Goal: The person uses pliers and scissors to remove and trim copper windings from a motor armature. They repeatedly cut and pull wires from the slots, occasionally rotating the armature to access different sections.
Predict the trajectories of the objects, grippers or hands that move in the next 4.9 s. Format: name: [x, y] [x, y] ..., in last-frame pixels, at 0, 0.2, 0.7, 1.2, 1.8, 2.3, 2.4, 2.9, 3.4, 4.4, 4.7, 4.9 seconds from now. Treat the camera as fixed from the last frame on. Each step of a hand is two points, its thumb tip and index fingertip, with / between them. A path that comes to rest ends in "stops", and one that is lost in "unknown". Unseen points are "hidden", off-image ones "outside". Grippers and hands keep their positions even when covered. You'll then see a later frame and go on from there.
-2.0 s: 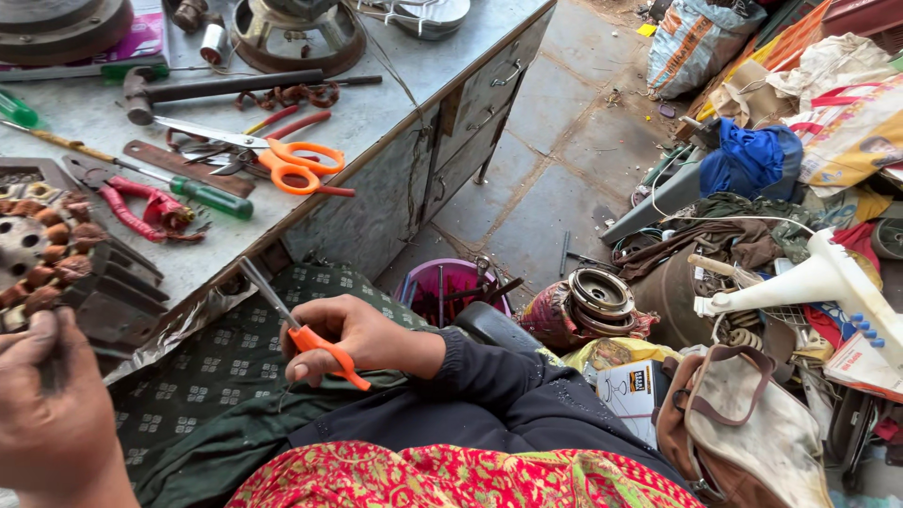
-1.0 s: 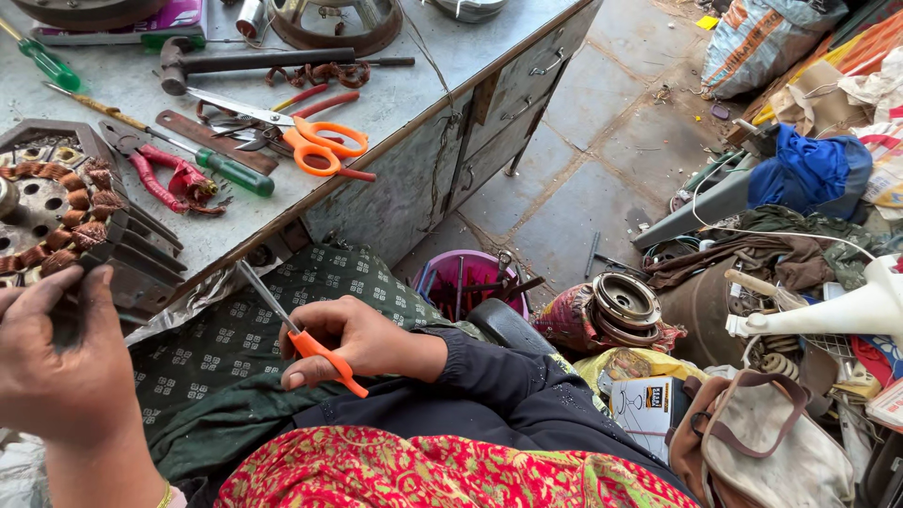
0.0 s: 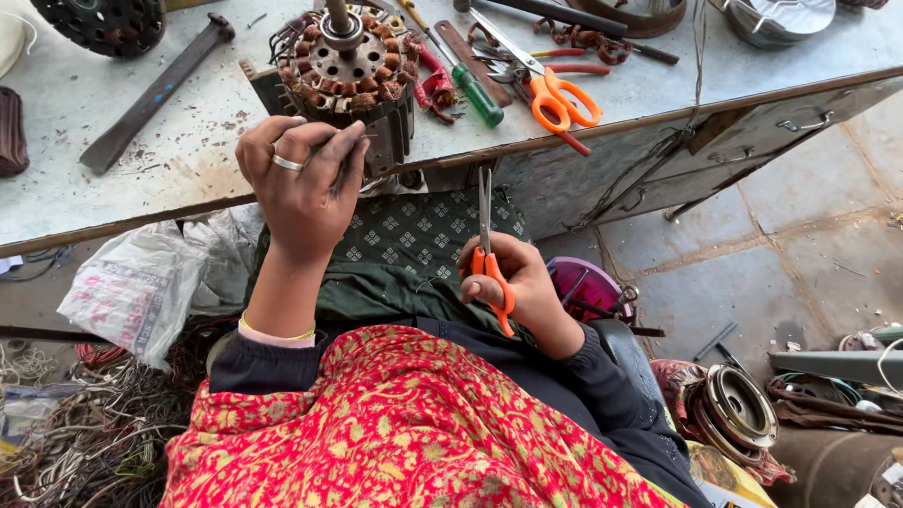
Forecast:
small orange-handled scissors: [485, 257] [476, 257] [452, 256] [448, 259] [450, 259] [447, 264] [446, 262] [437, 274] [435, 244] [419, 210] stops
copper-wound motor armature in finned housing: [346, 68] [338, 61] [334, 56] [336, 57] [337, 58] [332, 57] [330, 50] [345, 52] [358, 61] [366, 78] stops
left hand: [369, 136]/[361, 124] [364, 153]/[370, 143] [319, 139]/[322, 119] [315, 146]/[317, 126] [331, 113]/[325, 113] [347, 117]/[333, 101] [353, 119]/[338, 97] [359, 96]/[311, 14] [370, 97]/[346, 12] [389, 114]/[352, 20] stops
right hand: [466, 286]/[465, 263] [455, 287]/[459, 266] [436, 290]/[438, 274] [431, 293]/[433, 278] [434, 291]/[434, 277] [430, 295]/[432, 278] [429, 296]/[432, 279] [423, 315]/[433, 290] [412, 284]/[432, 248] [394, 246]/[421, 219] stops

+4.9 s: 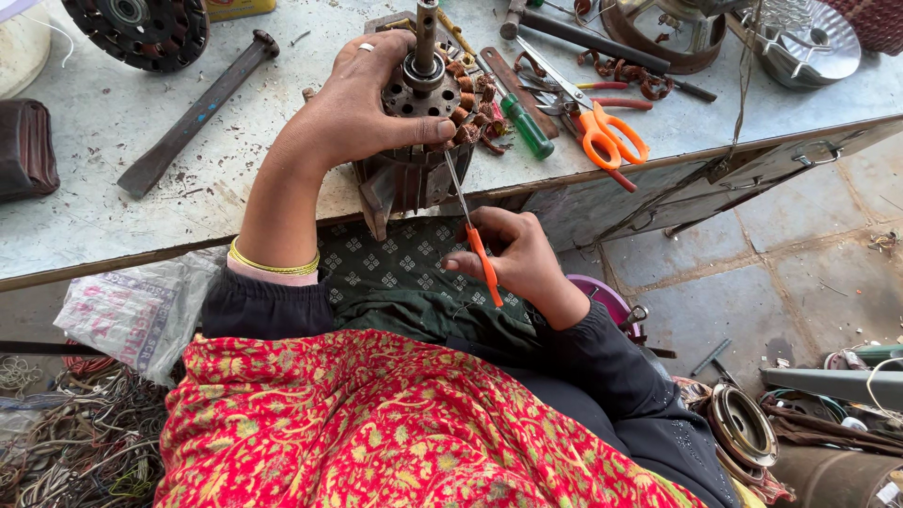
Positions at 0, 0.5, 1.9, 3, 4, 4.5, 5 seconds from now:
small orange-handled scissors: [473, 233] [452, 217] [468, 231] [471, 211] [464, 208] [447, 289] [525, 282]
copper-wound motor armature in finned housing: [423, 99] [423, 100] [426, 99] [404, 96] [408, 105] [458, 117] [474, 108]
left hand: [446, 138]/[411, 41] [446, 138]/[407, 40] [436, 153]/[414, 38] [442, 151]/[418, 34] [439, 85]/[422, 46] [400, 91]/[396, 91] unknown
right hand: [446, 269]/[470, 243] [422, 236]/[449, 204] [454, 258]/[456, 247] [445, 230]/[454, 237] [441, 233]/[445, 225] [430, 309]/[420, 291] [488, 324]/[526, 239]

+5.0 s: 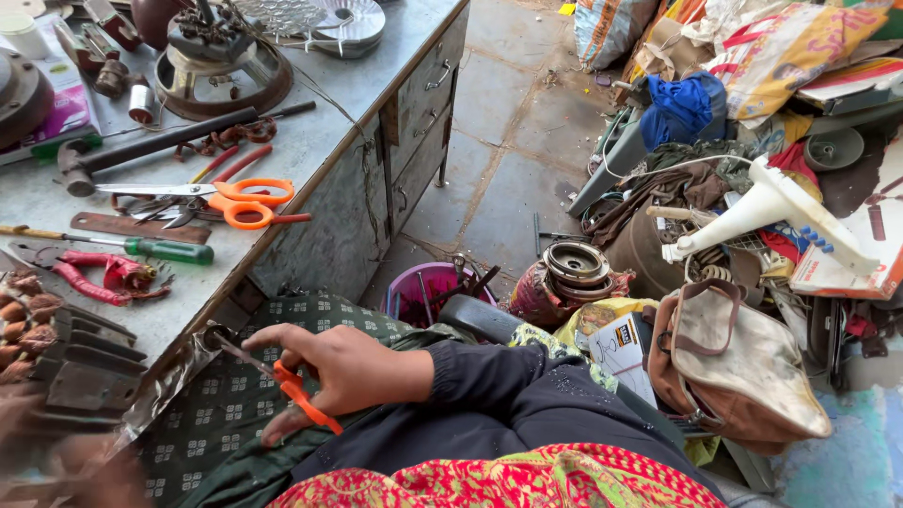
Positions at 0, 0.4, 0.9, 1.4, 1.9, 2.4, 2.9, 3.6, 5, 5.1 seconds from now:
small orange-handled scissors: [282, 375] [265, 398] [249, 408] [243, 428] [248, 420] [257, 427] [255, 435] [260, 479] [208, 395] [211, 396]
copper-wound motor armature in finned housing: [17, 332] [17, 332] [17, 332] [17, 332] [17, 332] [17, 332] [17, 332] [17, 332] [17, 343] [24, 348]
right hand: [279, 440]/[249, 344] [291, 421]/[238, 336] [279, 441]/[235, 355] [286, 444]/[245, 399] [287, 445]/[244, 394] [289, 458]/[253, 418] [292, 470]/[256, 436] [296, 490]/[257, 462] [226, 442]/[199, 408] [229, 442]/[201, 408]

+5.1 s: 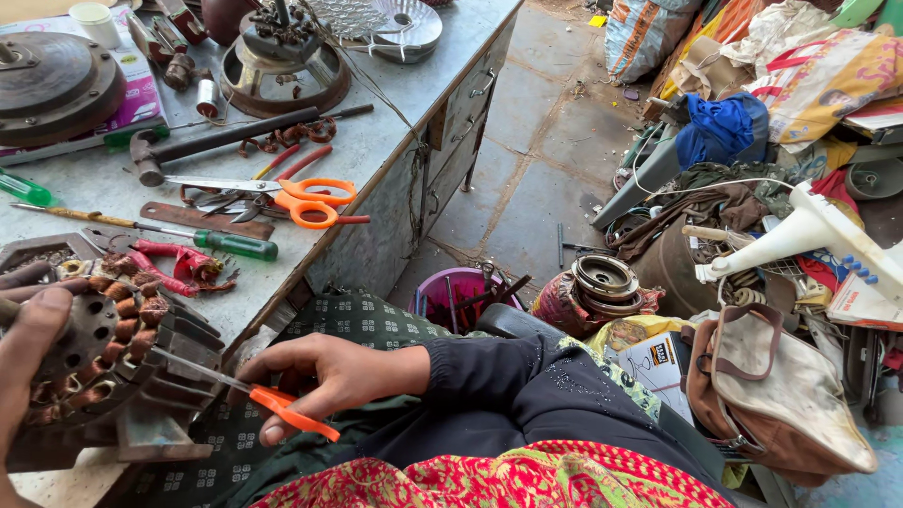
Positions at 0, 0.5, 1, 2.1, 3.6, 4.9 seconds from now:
small orange-handled scissors: [255, 391] [252, 387] [255, 383] [275, 367] [237, 365] [228, 337]
copper-wound motor armature in finned housing: [78, 339] [69, 336] [58, 341] [68, 350] [91, 334] [105, 334]
left hand: [72, 294]/[74, 287] [53, 293]/[48, 271] [50, 284]/[45, 260] [91, 280]/[71, 254] [73, 287]/[61, 261] [93, 274]/[86, 254]
right hand: [275, 437]/[244, 402] [273, 432]/[240, 399] [277, 428]/[244, 394] [291, 403]/[259, 366] [248, 397]/[217, 372] [228, 361]/[223, 363]

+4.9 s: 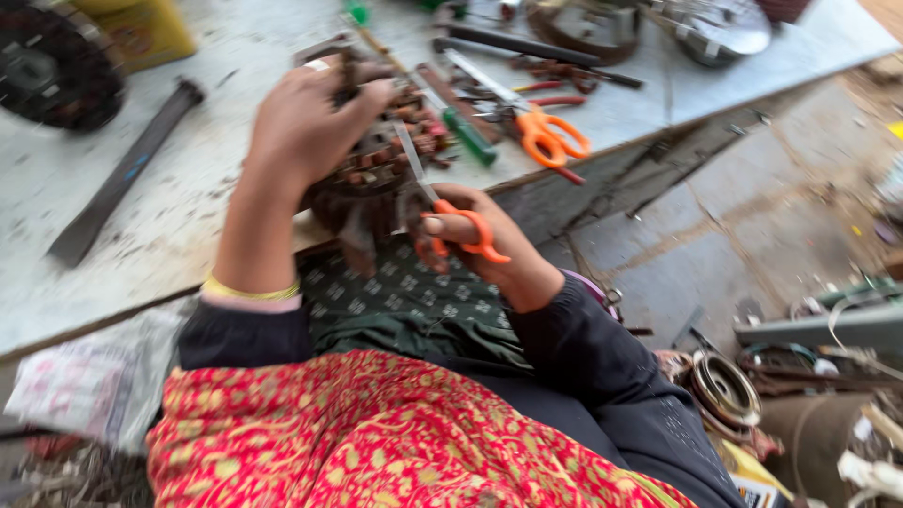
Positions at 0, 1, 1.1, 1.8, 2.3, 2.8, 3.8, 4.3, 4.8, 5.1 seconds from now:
small orange-handled scissors: [437, 206] [439, 209] [437, 207] [436, 207] [450, 203] [423, 195] [431, 203] [434, 203] [435, 198] [436, 195]
copper-wound motor armature in finned housing: [364, 144] [365, 135] [363, 138] [364, 140] [379, 135] [347, 135] [359, 128] [362, 130] [360, 128] [353, 121]
left hand: [382, 93]/[376, 74] [381, 93]/[379, 75] [382, 92]/[372, 69] [389, 91]/[386, 78] [415, 97]/[390, 101] [380, 136]/[334, 40] [424, 253]/[434, 186] [423, 244]/[439, 183] [418, 246]/[442, 180] [415, 241]/[436, 178]
right hand: [432, 224]/[415, 223] [424, 231]/[414, 222] [423, 229]/[416, 228] [427, 231]/[425, 236] [458, 209]/[435, 229] [432, 201]/[408, 202] [445, 218]/[406, 169] [436, 222]/[411, 177] [459, 211]/[414, 186] [467, 205]/[427, 177]

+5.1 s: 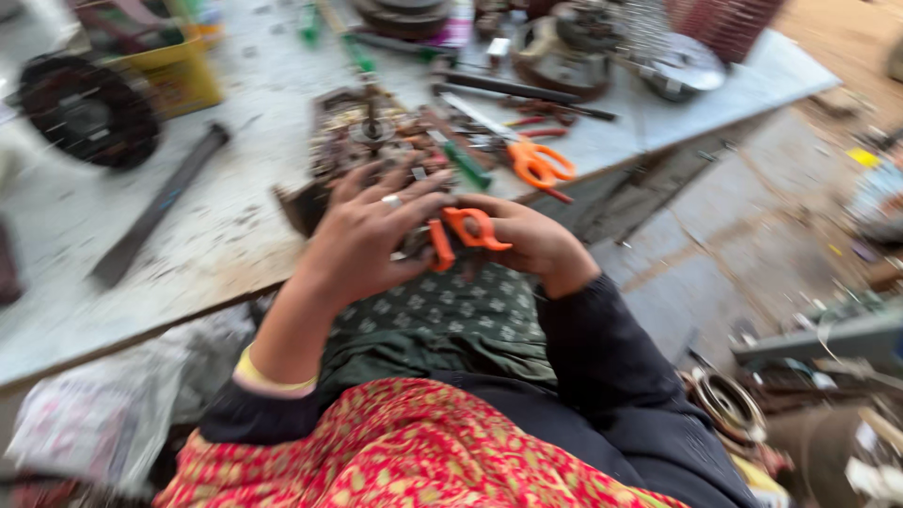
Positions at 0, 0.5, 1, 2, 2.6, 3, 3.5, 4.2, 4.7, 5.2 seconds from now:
small orange-handled scissors: [443, 214] [436, 207] [433, 212] [437, 211] [453, 252] [463, 267] [454, 265] [470, 241] [455, 210] [435, 190]
left hand: [427, 254]/[444, 196] [405, 219]/[399, 154] [390, 130]/[376, 125] [387, 123]/[376, 121] [387, 124]/[375, 121] [385, 110]/[357, 106] [404, 120]/[385, 121] [391, 173]/[373, 172] [395, 162]/[376, 166] [396, 161]/[380, 161]
right hand: [471, 220]/[433, 201] [466, 206]/[427, 206] [448, 224]/[422, 223] [436, 230]/[424, 223] [438, 281]/[443, 246] [467, 298]/[448, 270] [462, 284]/[442, 274] [458, 280]/[472, 236] [476, 240]/[463, 198] [472, 217]/[469, 205]

